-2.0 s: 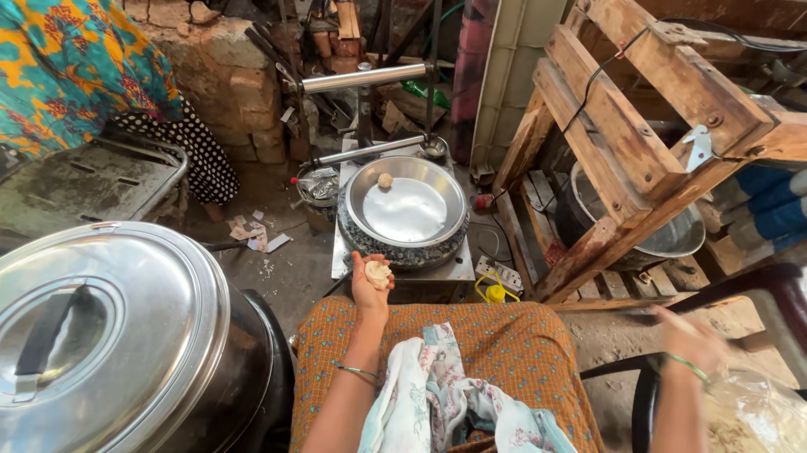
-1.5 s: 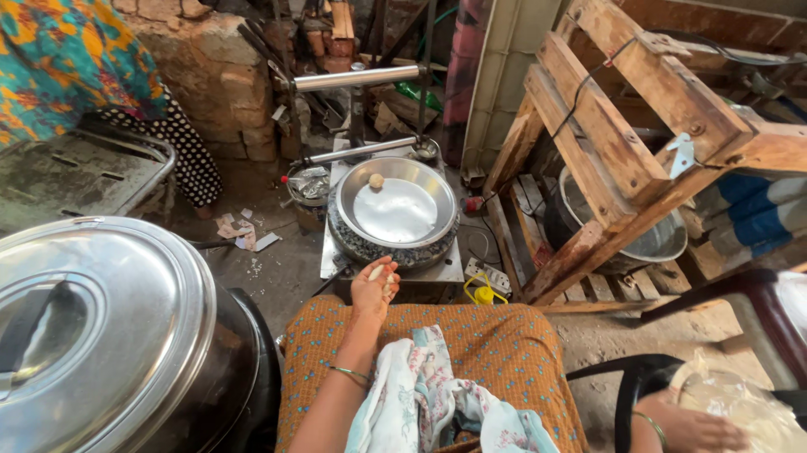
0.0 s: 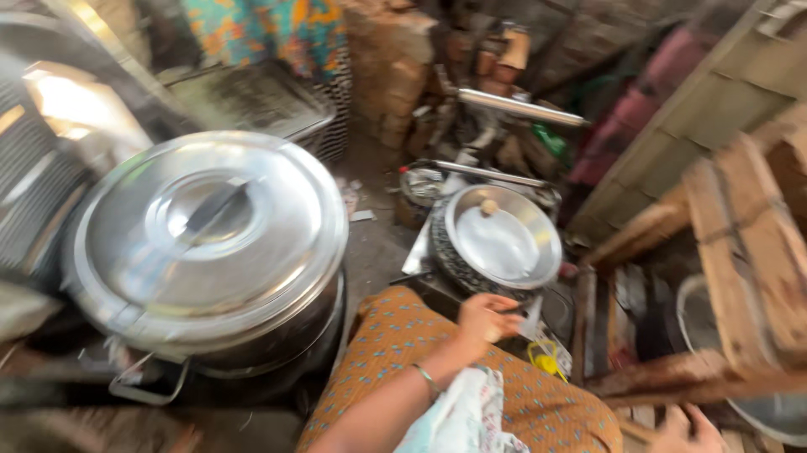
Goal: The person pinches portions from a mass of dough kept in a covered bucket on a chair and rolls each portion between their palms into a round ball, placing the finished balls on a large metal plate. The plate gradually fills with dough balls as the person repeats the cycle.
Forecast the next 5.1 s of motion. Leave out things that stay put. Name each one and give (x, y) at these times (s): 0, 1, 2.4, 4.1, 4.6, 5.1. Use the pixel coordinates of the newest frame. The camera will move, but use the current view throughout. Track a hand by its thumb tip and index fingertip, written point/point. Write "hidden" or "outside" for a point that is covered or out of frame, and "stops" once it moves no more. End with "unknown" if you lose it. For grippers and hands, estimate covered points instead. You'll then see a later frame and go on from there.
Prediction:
dough ball: hidden (524, 311) (538, 208) stops
small steel bowl: (547, 198) (547, 198) (547, 198) (587, 155) (588, 180) (515, 227)
left hand: (503, 302)/(512, 298) (469, 246)/(509, 268) (505, 229)/(528, 243) unknown
right hand: (665, 382)/(672, 382) (501, 267)/(505, 279) (626, 289)/(624, 287) (602, 149)/(607, 139) (600, 172)/(609, 168) (549, 215)/(551, 210)

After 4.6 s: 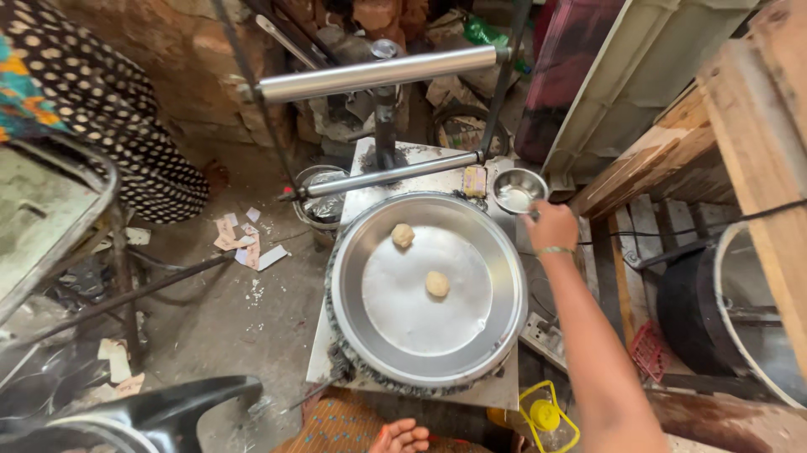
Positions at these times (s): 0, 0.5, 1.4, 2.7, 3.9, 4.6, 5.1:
small steel bowl: (518, 191) (420, 333) (499, 320) stops
left hand: (388, 414)/(423, 407) outside outside outside outside outside outside
right hand: (520, 217)/(530, 208) (431, 398)/(435, 382) (525, 369)/(445, 386) outside outside outside outside

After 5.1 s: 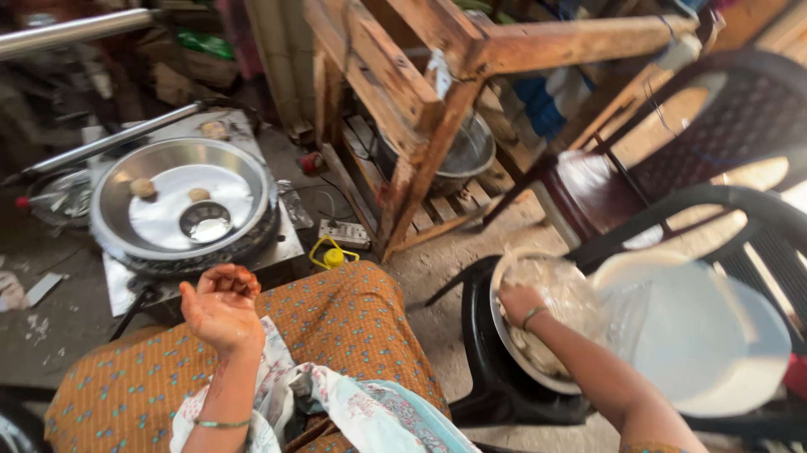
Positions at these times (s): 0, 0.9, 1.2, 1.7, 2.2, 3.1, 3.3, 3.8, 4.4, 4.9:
dough ball: (503, 306) (222, 224) (201, 231) (222, 235) (234, 220) (225, 221) (221, 217) (207, 226) (207, 225) (194, 220)
left hand: (178, 285)/(227, 272) (155, 249)/(181, 242) (201, 231)/(194, 221) (216, 232)/(220, 221) (239, 231)/(220, 201) (231, 234)/(217, 203) (213, 228)/(209, 206) (198, 231)/(197, 212) (197, 213)/(197, 217) (202, 216)/(204, 223)
right hand: (506, 307)/(502, 297) (242, 170)/(230, 207) (214, 207)/(201, 219) (253, 199)/(249, 203) (243, 219)/(226, 207) (232, 223)/(231, 211) (229, 223)/(227, 213) (216, 229)/(216, 218) (217, 230)/(216, 224) (209, 217)/(201, 205)

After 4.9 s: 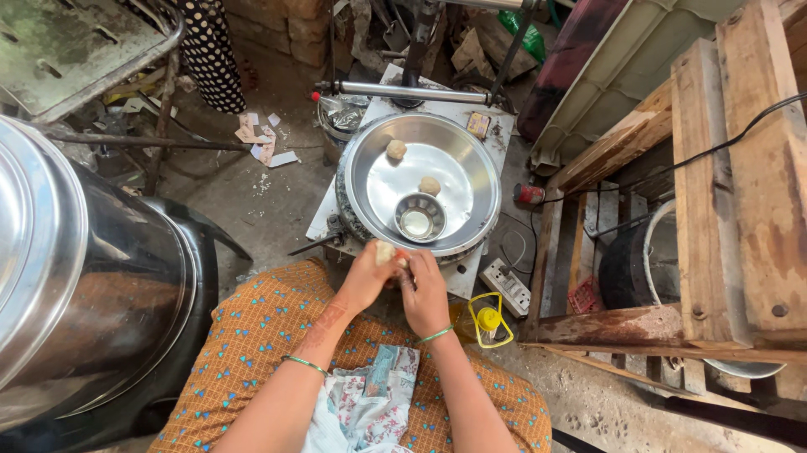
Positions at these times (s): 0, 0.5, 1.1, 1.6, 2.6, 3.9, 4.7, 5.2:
dough ball: (386, 254) (385, 266) (401, 269) (407, 267) (375, 250) (399, 260) (385, 272) (410, 183)
dough scrap: hidden hidden hidden hidden (424, 275) (444, 272) stops
left hand: (395, 250)/(391, 252) (392, 247)/(393, 252) (416, 276)/(416, 282) (409, 262)/(395, 252) (390, 253)/(385, 244) (389, 247)/(396, 246) (407, 261)/(395, 267) (345, 222)/(379, 215)
right hand: (399, 271)/(401, 256) (400, 286)/(396, 271) (428, 262)/(424, 260) (403, 290)/(407, 248) (430, 266)/(423, 264) (451, 261)/(445, 258) stops

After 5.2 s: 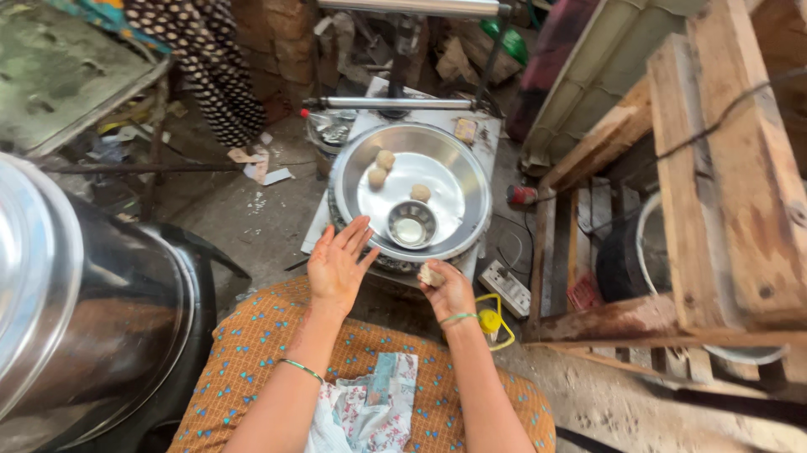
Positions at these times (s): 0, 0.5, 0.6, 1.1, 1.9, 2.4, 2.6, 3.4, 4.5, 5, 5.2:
dough portion: hidden hidden hidden hidden hidden outside outside outside (452, 259) (435, 245) (451, 248)
left hand: (328, 230)/(360, 222) (332, 251)/(345, 255) (326, 248)/(336, 252) (370, 277)/(384, 286) (371, 273)/(383, 279) (376, 275)/(386, 279) (380, 278)/(388, 282) (395, 275)/(401, 279) (401, 248)/(411, 250) (441, 258)/(432, 236) (449, 260)/(447, 247)
right hand: (435, 262)/(430, 261) (526, 356)/(526, 386) (556, 443)/outside outside outside outside outside outside (445, 265)/(453, 253) (460, 277)/(460, 243) (475, 256)/(476, 250)

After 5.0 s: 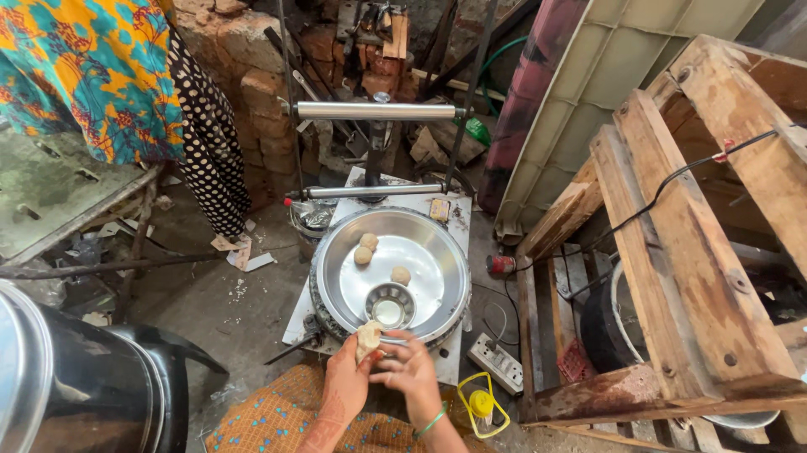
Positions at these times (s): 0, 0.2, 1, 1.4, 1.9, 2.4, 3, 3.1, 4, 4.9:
dough portion: (368, 337) (385, 340) (379, 349) (358, 362) (386, 353) (363, 354) (381, 346) (374, 350) (371, 351) (380, 366)
left hand: (374, 352)/(364, 328) (382, 355)/(380, 339) (378, 358)/(383, 332) (357, 357)/(367, 343) (380, 351)/(384, 332) (359, 360)/(369, 338) (388, 347)/(381, 332) (388, 349)/(381, 338) (384, 351)/(380, 347) (399, 391)/(385, 372)
right hand: (392, 374)/(393, 334) (411, 346)/(414, 339) (394, 362)/(383, 331) (364, 367)/(366, 345) (392, 358)/(390, 340) (378, 373)/(371, 351) (395, 347)/(385, 340) (388, 354)/(381, 349) (388, 367)/(389, 355) (383, 375)/(391, 373)

